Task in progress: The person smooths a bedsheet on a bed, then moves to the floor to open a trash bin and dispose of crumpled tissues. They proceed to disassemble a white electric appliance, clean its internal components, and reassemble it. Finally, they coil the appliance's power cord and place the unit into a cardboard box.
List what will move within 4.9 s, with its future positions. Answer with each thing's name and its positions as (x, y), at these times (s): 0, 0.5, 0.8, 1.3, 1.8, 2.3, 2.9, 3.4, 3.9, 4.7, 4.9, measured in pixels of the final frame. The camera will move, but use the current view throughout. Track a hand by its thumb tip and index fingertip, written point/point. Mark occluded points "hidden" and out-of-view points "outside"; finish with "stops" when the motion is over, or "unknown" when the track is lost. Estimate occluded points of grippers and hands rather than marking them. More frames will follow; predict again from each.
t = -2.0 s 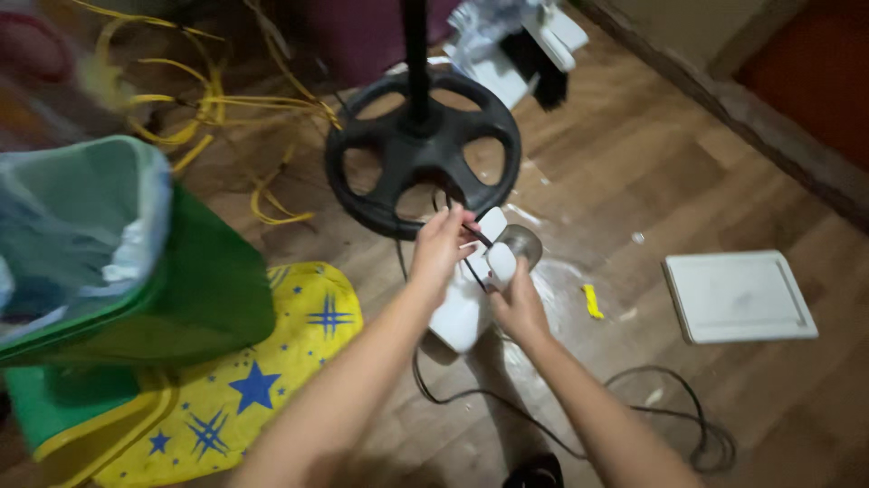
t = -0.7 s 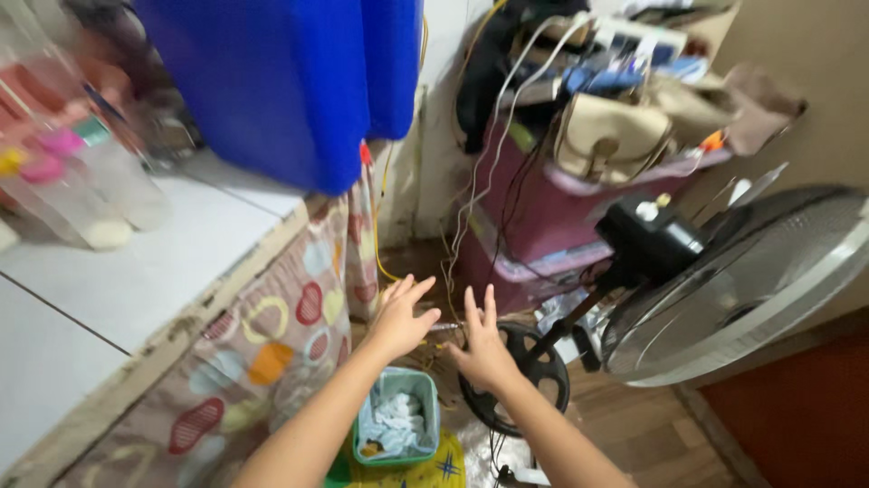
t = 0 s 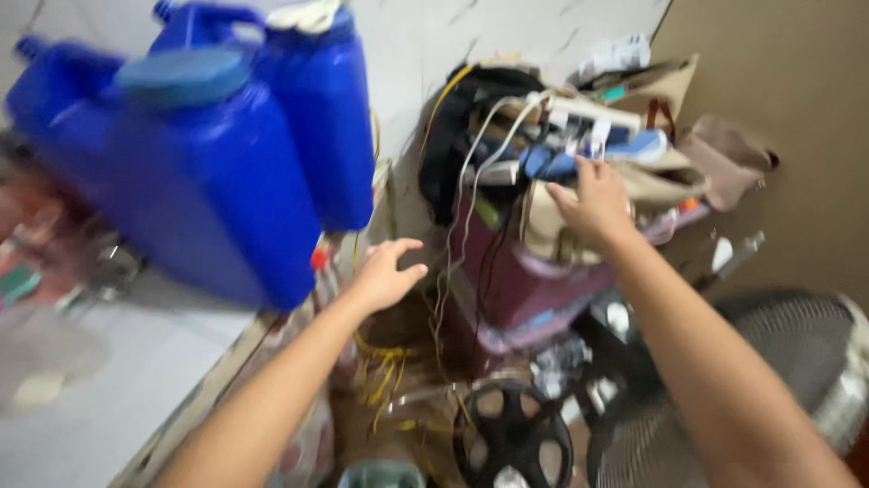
black power cord with white plug: outside outside (538, 160) (547, 163) (500, 181) (444, 220) (416, 379) outside outside outside outside
left hand: (424, 271)/(418, 244) (538, 151)/(519, 144) (559, 127)/(539, 117) (568, 127)/(549, 116) (530, 131)/(511, 132) (447, 183)/(440, 192) (348, 302)/(348, 309) outside outside outside outside
right hand: (553, 186)/(581, 153) (578, 98)/(592, 112) (561, 103)/(584, 122) (555, 103)/(582, 122) (551, 77)/(553, 82) (474, 218)/(450, 233) outside outside outside outside outside

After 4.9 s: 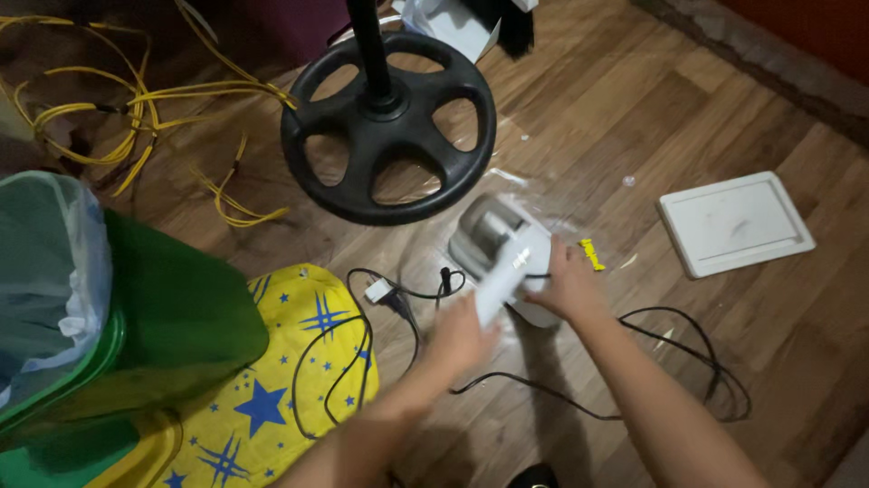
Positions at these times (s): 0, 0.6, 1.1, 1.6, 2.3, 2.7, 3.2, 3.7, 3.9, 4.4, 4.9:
white handheld vacuum body: (523, 271) (527, 299) (527, 301) (527, 301) (515, 285) (516, 298) stops
clear plastic dust cup: (489, 226) (483, 280) (485, 279) (485, 281) (408, 264) (368, 307) (306, 343) (291, 333) (297, 320) (286, 325) outside
metal filter with black cap: hidden hidden hidden hidden (423, 258) (385, 281) (325, 307) (311, 296) (298, 283) (266, 289) outside
left hand: (502, 327)/(476, 291) (464, 306)/(491, 251) (462, 306)/(485, 253) (466, 310)/(497, 250) (410, 307)/(404, 221) (379, 326)/(342, 238) (321, 327)/(306, 319) (300, 302)/(293, 302) (271, 279)/(271, 279) (229, 295)/(239, 290) outside
right hand: (524, 301)/(556, 233) (537, 327)/(539, 261) (537, 329)/(540, 262) (539, 331)/(538, 263) (517, 311)/(511, 234) (376, 347)/(403, 235) (338, 367)/(335, 264) (337, 346)/(322, 256) (338, 335)/(346, 246) (318, 337)/(344, 248) (119, 303)/(55, 162)

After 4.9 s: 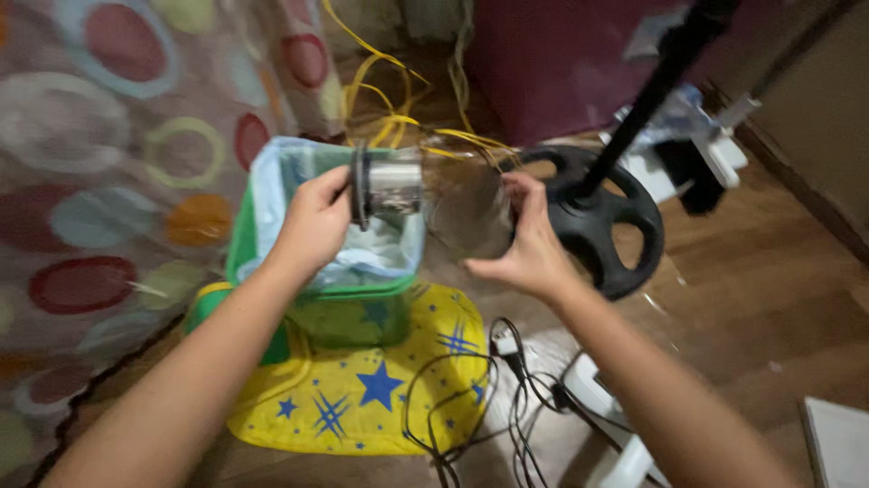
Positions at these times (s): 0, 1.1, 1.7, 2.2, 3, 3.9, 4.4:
clear plastic dust cup: (468, 210) (353, 166) (483, 311) (456, 358) stops
metal filter with black cap: (384, 187) (311, 182) (343, 211) (346, 228) (332, 219) (318, 198) (320, 202)
left hand: (361, 188)/(374, 186) (288, 186)/(290, 189) (326, 209)/(325, 210) (332, 228)/(327, 229) (324, 227)/(321, 219) (291, 198)/(292, 195) (306, 209)/(303, 199)
right hand: (467, 264)/(505, 175) (374, 204)/(362, 125) (471, 310)/(507, 271) (434, 281)/(439, 267) (367, 223)/(372, 211) (339, 227)/(358, 214) (329, 233)/(328, 182)

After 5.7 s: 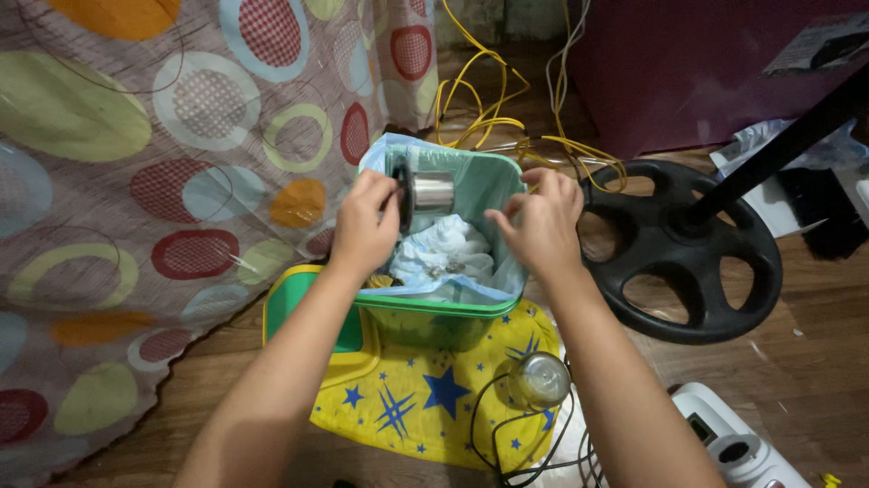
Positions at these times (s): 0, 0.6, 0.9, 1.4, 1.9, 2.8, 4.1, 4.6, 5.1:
clear plastic dust cup: (539, 381) (539, 381) (539, 381) (539, 381) (539, 381) (684, 354) (715, 376) (713, 385) (721, 386)
metal filter with black cap: (424, 194) (407, 185) (420, 198) (424, 199) (526, 232) (653, 323) (700, 366) (684, 370) (687, 368)
left hand: (396, 194)/(396, 189) (392, 191)/(397, 177) (402, 197)/(408, 195) (405, 200)/(402, 195) (507, 233)/(502, 224) (631, 320)/(628, 314) (695, 374)/(693, 358) (698, 401)/(687, 363) (694, 399)/(684, 365)
right hand: (494, 218)/(506, 213) (465, 200)/(473, 195) (428, 231)/(452, 166) (486, 193)/(498, 171) (559, 324)/(563, 281) (733, 360)/(676, 334) (748, 358)/(679, 342) (746, 362)/(677, 352) (755, 363)/(690, 351)

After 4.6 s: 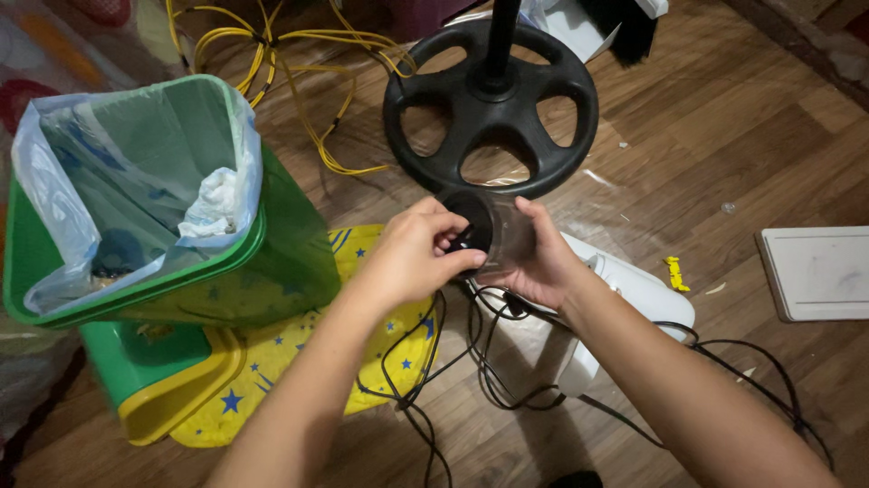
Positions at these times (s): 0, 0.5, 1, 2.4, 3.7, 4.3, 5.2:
clear plastic dust cup: (500, 235) (510, 231) (575, 233) (549, 249) (578, 264) stops
metal filter with black cap: (470, 232) (483, 228) (575, 214) (557, 246) (581, 266) stops
left hand: (478, 258)/(465, 225) (490, 256)/(477, 226) (578, 290)/(540, 190) (547, 281)/(528, 226) (546, 287)/(584, 238) stops
right hand: (522, 198)/(471, 216) (537, 194)/(493, 208) (622, 218)/(545, 221) (637, 254)/(633, 242) (637, 259)/(627, 262) stops

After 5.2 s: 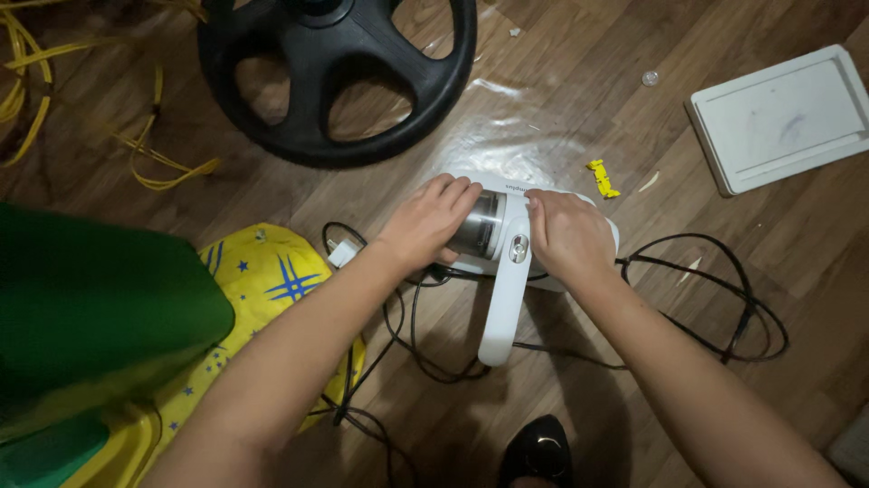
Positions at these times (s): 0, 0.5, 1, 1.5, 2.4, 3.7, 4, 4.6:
white handheld vacuum body: (523, 247) (523, 247) (521, 242) (561, 155) (544, 172) stops
clear plastic dust cup: (472, 224) (468, 223) (455, 222) (498, 133) (483, 145) stops
metal filter with black cap: (477, 224) (473, 224) (460, 223) (503, 134) (487, 146) stops
black power cord with white plug: (405, 325) (405, 325) (405, 325) (370, 296) (371, 295) (399, 260) (416, 250) (388, 247)
left hand: (450, 258)/(477, 184) (445, 259)/(447, 190) (382, 315)/(339, 282) (360, 303)/(355, 266) (333, 293)/(321, 264) (370, 294)/(377, 237) (364, 264)/(360, 252) (360, 134)/(371, 162)
right hand: (535, 199)/(530, 200) (535, 205)/(531, 199) (483, 305)/(466, 261) (520, 190)/(509, 167) (446, 330)/(438, 300) (468, 218)/(454, 218) (517, 181)/(507, 162) (377, 324)/(370, 311)

